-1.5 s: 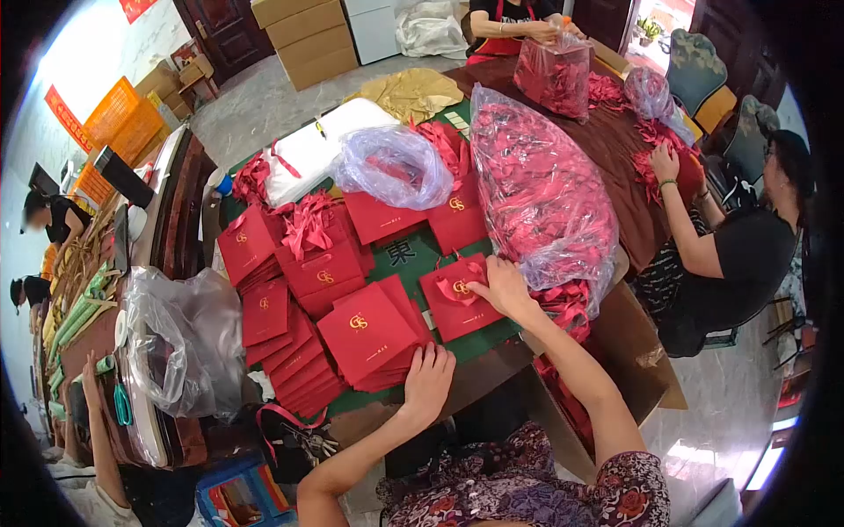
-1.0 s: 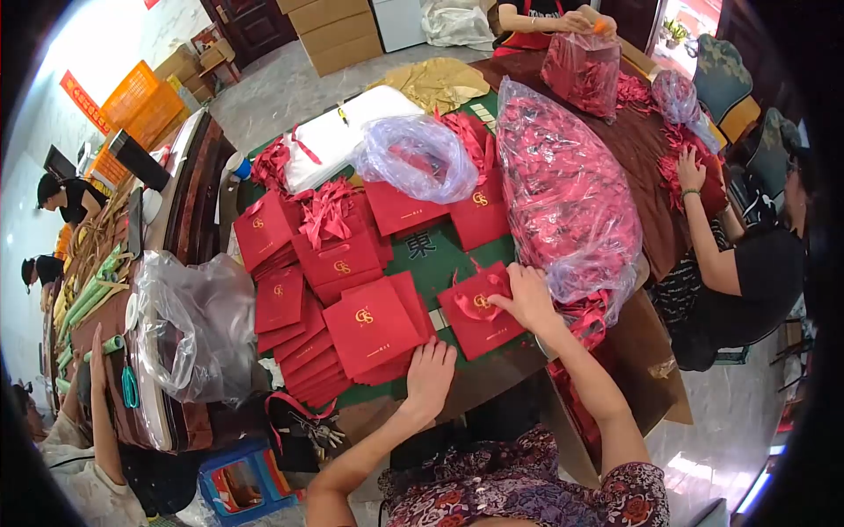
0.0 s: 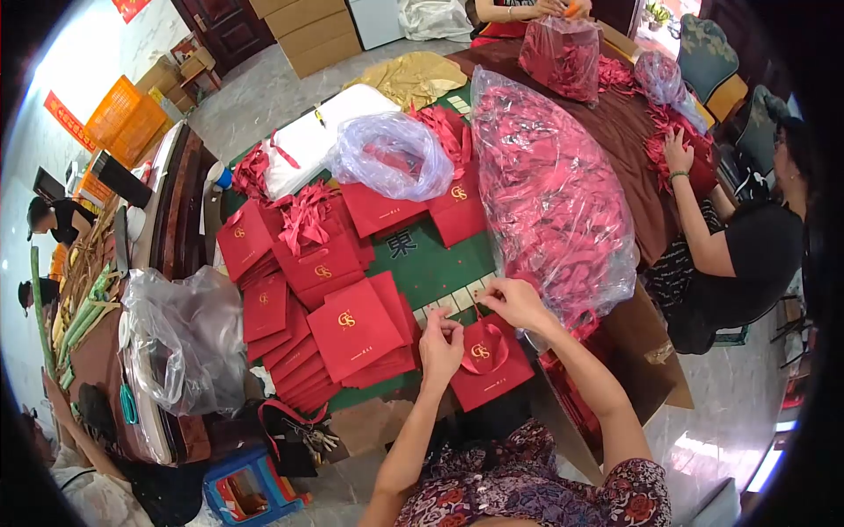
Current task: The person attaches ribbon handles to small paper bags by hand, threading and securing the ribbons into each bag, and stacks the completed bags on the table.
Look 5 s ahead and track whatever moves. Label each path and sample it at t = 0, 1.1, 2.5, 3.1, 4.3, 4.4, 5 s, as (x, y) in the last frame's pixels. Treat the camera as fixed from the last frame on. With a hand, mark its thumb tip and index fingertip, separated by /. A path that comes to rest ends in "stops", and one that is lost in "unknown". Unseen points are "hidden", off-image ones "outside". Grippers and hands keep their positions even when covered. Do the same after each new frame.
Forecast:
red paper bag with gold logo: (488, 364) (488, 362) (480, 366) (480, 369) (482, 382) (484, 383) (480, 389)
red ribbon handle: hidden (575, 325) (578, 334) (574, 341) (547, 342) (546, 342) (539, 343)
left hand: (459, 326)/(448, 310) (462, 320)/(457, 319) (479, 391)/(487, 375) (520, 393)/(524, 363) (490, 371)/(480, 341) (488, 369)/(478, 342) (472, 357)/(474, 350)
right hand: (478, 301)/(489, 302) (469, 315)/(470, 313) (555, 359)/(557, 353) (544, 361)/(549, 359) (503, 357)/(502, 349) (502, 357)/(503, 349) (492, 360)/(496, 355)

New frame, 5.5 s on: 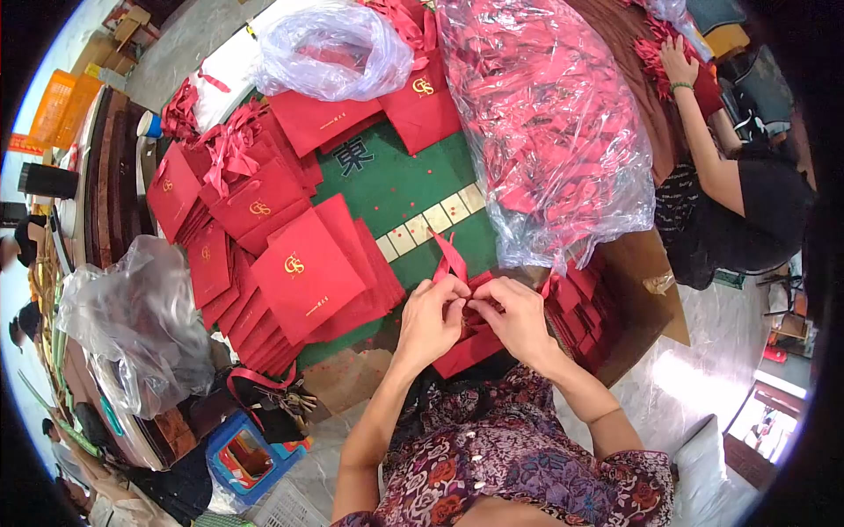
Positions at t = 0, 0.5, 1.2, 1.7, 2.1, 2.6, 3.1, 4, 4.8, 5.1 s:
red paper bag with gold logo: (467, 336) (489, 330) (463, 310) (439, 306) (446, 313) (437, 312) (447, 309) (459, 316) (471, 325) (476, 317)
red ribbon handle: (541, 286) (495, 311) (482, 288) (463, 290) (453, 301) (435, 290) (453, 299) (461, 314) (462, 329) (466, 319)
left hand: (458, 301)/(462, 293) (481, 316)/(484, 313) (446, 267)/(442, 261) (482, 326)/(488, 285) (437, 306)/(440, 299) (420, 311)/(400, 281) (424, 303)/(418, 284) (444, 301)/(430, 293) (447, 308)/(438, 307) (440, 284)/(427, 286)
right hand: (475, 305)/(482, 295) (488, 293)/(497, 285) (511, 278)/(512, 261) (481, 307)/(482, 297) (465, 299)/(459, 294) (448, 290)/(444, 282) (440, 296)/(444, 292) (455, 286)/(454, 275) (434, 279)/(439, 275) (465, 212)/(474, 212)

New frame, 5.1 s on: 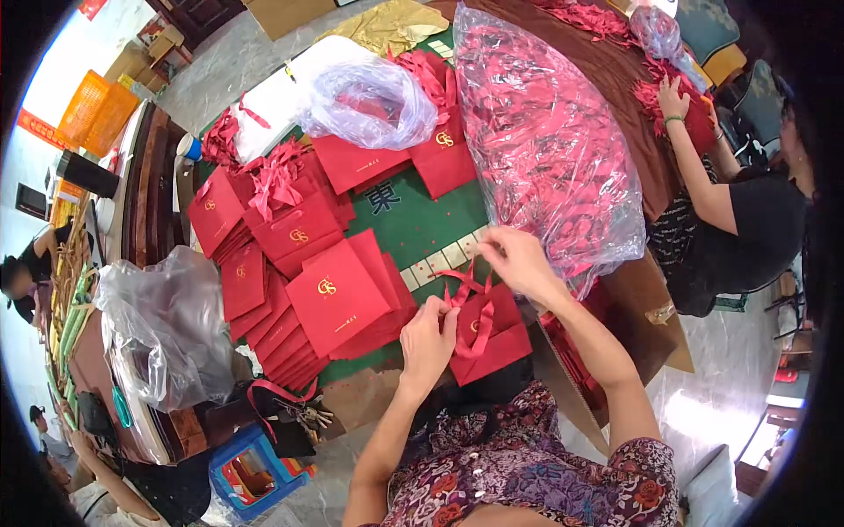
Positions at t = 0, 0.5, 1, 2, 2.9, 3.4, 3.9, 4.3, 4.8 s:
red paper bag with gold logo: (485, 336) (488, 338) (489, 334) (489, 327) (410, 221) stops
red paper bag with gold logo: (338, 296) (338, 296) (338, 296) (338, 296) (338, 296) (348, 292) (354, 304) (458, 316) (463, 315)
red ribbon handle: (477, 336) (476, 335) (477, 334) (491, 313) (386, 199) stops
left hand: (455, 309)/(444, 311) (453, 293)/(441, 283) (465, 291)/(459, 287) (464, 336)/(448, 309) (400, 229)/(370, 209) (338, 283)/(311, 263) (336, 286)/(314, 273) (461, 290)/(456, 279) (500, 221)/(502, 221)
right hand: (478, 247)/(486, 247) (489, 272)/(498, 267) (474, 279)/(469, 275) (490, 230)/(484, 233) (446, 227)/(447, 197) (438, 246)/(442, 217) (560, 306)/(561, 289) (524, 239)/(517, 206) (586, 262)/(597, 243)

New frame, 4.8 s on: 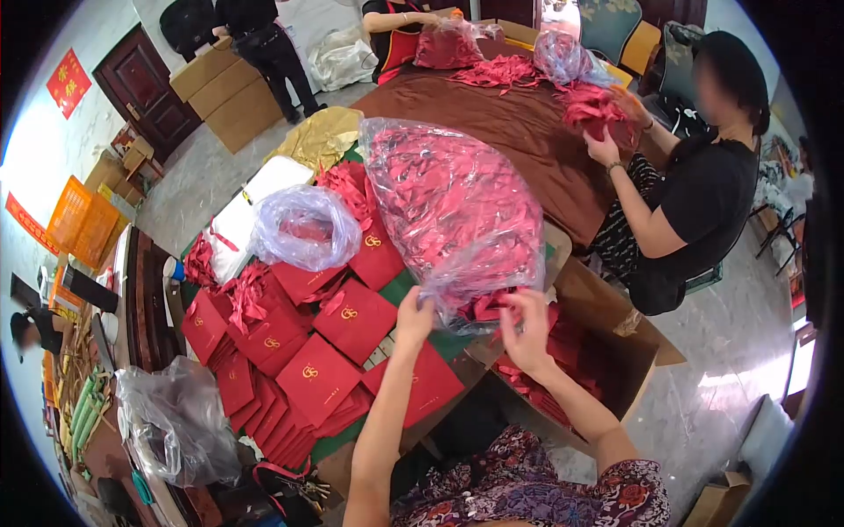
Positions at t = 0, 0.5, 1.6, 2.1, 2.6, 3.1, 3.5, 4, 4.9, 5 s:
red ribbon handle: hidden hidden hidden hidden hidden hidden (459, 288) (453, 333) (450, 326) (410, 352)
left hand: (431, 298)/(433, 298) (411, 295)/(417, 291) (409, 285)/(413, 274) (412, 246)/(419, 246) (412, 276)/(396, 271) (418, 373)/(399, 350) (418, 376)/(401, 355) (413, 371)/(403, 356) (411, 362)/(404, 356) (413, 363)/(402, 357)
right hand: (506, 313)/(509, 294) (549, 264)/(541, 261) (546, 230)/(547, 225) (547, 188)/(539, 198) (547, 211)/(542, 214) (462, 290)/(458, 281) (439, 310)/(437, 305) (425, 367)/(424, 362) (418, 360)/(414, 351) (418, 357)/(410, 346)

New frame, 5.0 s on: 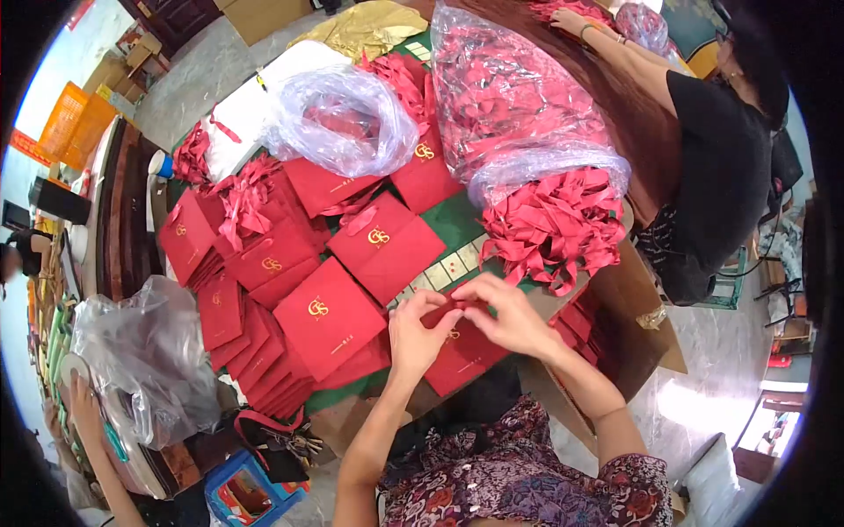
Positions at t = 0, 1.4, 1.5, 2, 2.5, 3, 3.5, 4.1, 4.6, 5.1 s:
red paper bag with gold logo: (460, 345) (456, 345) (455, 347) (430, 342) (436, 346) (438, 347) (458, 364) (460, 363) (466, 360) (466, 357)
red ribbon handle: (459, 304) (469, 336) (475, 334) (449, 295) (463, 298) (468, 293) (474, 300) stops
left hand: (452, 315)/(440, 305) (443, 302)/(437, 298) (443, 301)/(439, 297) (454, 360)/(454, 340) (419, 356)/(417, 348) (415, 348)/(398, 322) (417, 350)/(413, 336) (439, 364)/(420, 336) (428, 360)/(421, 342) (430, 355)/(424, 346)
right hand: (467, 312)/(461, 298) (487, 383)/(494, 372) (501, 387)/(508, 375) (450, 306)/(438, 313) (447, 359)/(453, 347) (430, 333)/(434, 325) (436, 348)/(443, 339) (447, 348)/(449, 336) (434, 353)/(441, 346) (444, 352)/(449, 342)

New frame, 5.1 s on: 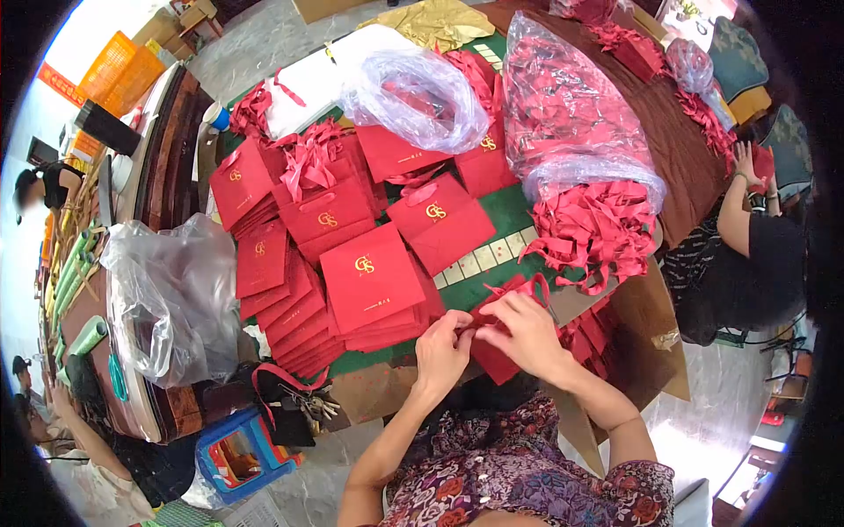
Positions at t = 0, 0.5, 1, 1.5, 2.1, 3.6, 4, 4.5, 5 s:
red ribbon handle: (521, 287) (522, 324) (525, 319) (516, 322) (515, 316) (499, 260) stops
left hand: (469, 329)/(466, 319) (479, 328)/(476, 328) (480, 302)/(472, 295) (486, 289)/(479, 289) (490, 288)/(484, 275) (505, 324)/(503, 285) (502, 315)/(503, 297) (501, 312)/(505, 301) (507, 311)/(502, 300)
right hand: (487, 324)/(494, 315) (488, 320)/(491, 315) (497, 267)/(509, 266) (499, 278)/(501, 278) (508, 272)/(510, 271) (534, 307)/(533, 297) (520, 315)/(524, 309) (519, 312)/(527, 305) (521, 303)/(522, 296)

